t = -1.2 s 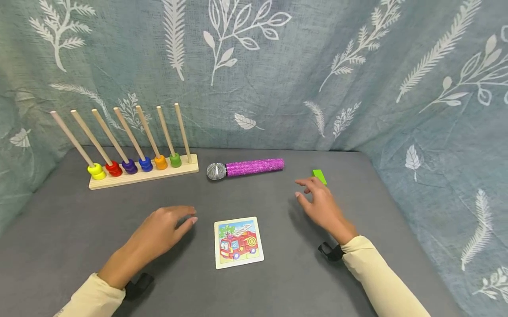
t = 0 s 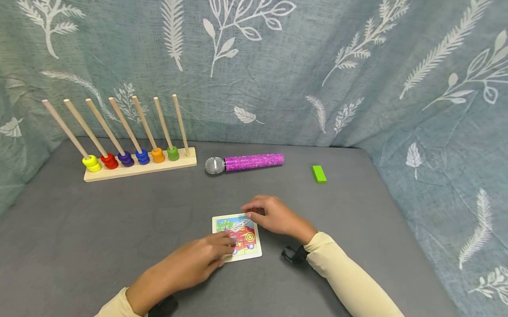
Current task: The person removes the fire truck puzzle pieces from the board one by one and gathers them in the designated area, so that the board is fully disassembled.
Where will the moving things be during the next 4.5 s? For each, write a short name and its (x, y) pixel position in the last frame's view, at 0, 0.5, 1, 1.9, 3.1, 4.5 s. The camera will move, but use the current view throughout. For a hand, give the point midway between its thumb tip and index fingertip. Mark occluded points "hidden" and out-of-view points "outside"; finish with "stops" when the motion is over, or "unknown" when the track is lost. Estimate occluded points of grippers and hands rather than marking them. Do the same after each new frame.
puzzle piece with green tree and blue sky: (222, 225) (222, 225) (222, 225) (222, 225) (224, 223) (267, 189)
right hand: (235, 211) (225, 214) (221, 218) (217, 217) (217, 217) (256, 183)

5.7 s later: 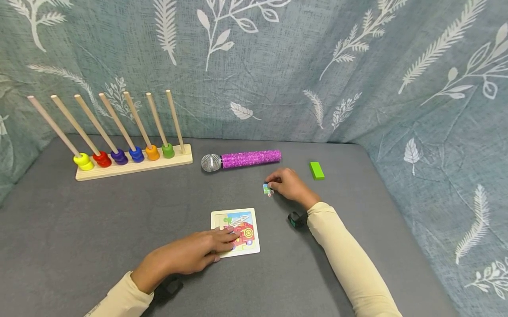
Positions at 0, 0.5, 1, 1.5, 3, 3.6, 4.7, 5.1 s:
right hand: (257, 182) (252, 182) (243, 193) (234, 201) (224, 213) (222, 215) (224, 214) (226, 215)

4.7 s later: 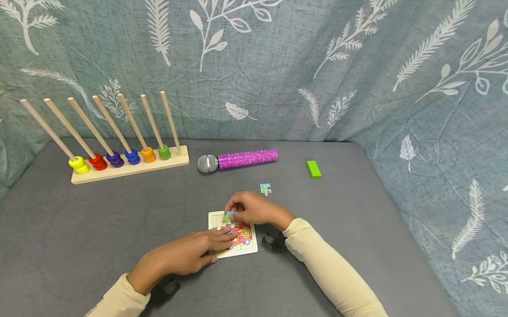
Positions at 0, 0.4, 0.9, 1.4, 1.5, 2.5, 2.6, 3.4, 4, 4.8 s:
blue sky puzzle piece with green tab: (229, 217) (231, 218) (234, 214) (245, 206) (250, 205) (277, 190) stops
right hand: (221, 214) (223, 215) (225, 212) (236, 202) (239, 200) (266, 185) (266, 185) (270, 184) (269, 183) (265, 181)

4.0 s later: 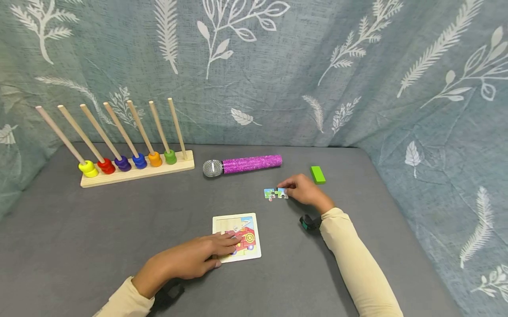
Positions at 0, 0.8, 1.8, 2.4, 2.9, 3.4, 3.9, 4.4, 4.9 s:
right hand: (273, 188) (269, 186) (255, 200) (245, 209) (238, 217) (233, 222) (232, 224) (234, 214) (235, 214)

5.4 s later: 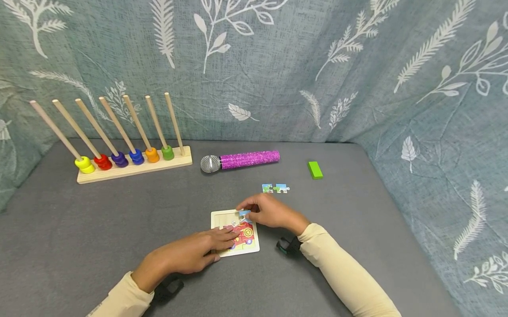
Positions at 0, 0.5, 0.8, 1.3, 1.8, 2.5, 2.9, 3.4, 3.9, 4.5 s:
blue sky puzzle piece with red tab: (245, 216) (245, 216) (252, 212) (268, 205) (280, 197) (291, 190) (295, 187) stops
right hand: (233, 213) (235, 212) (241, 207) (256, 199) (269, 191) (279, 184) (283, 183) (284, 183) (285, 184) (283, 180)

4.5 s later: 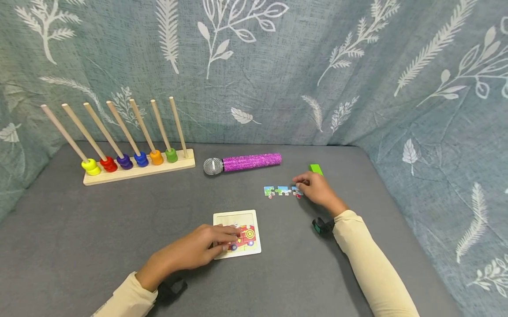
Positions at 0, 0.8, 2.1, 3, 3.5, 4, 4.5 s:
puzzle piece with red truck cab: hidden (223, 236) (223, 236) (223, 236) (224, 235) (224, 236) (233, 227)
left hand: (225, 239) (211, 228) (212, 231) unknown
right hand: (284, 183) (258, 198) (225, 222) (220, 223) (217, 226) (217, 229) (225, 219)

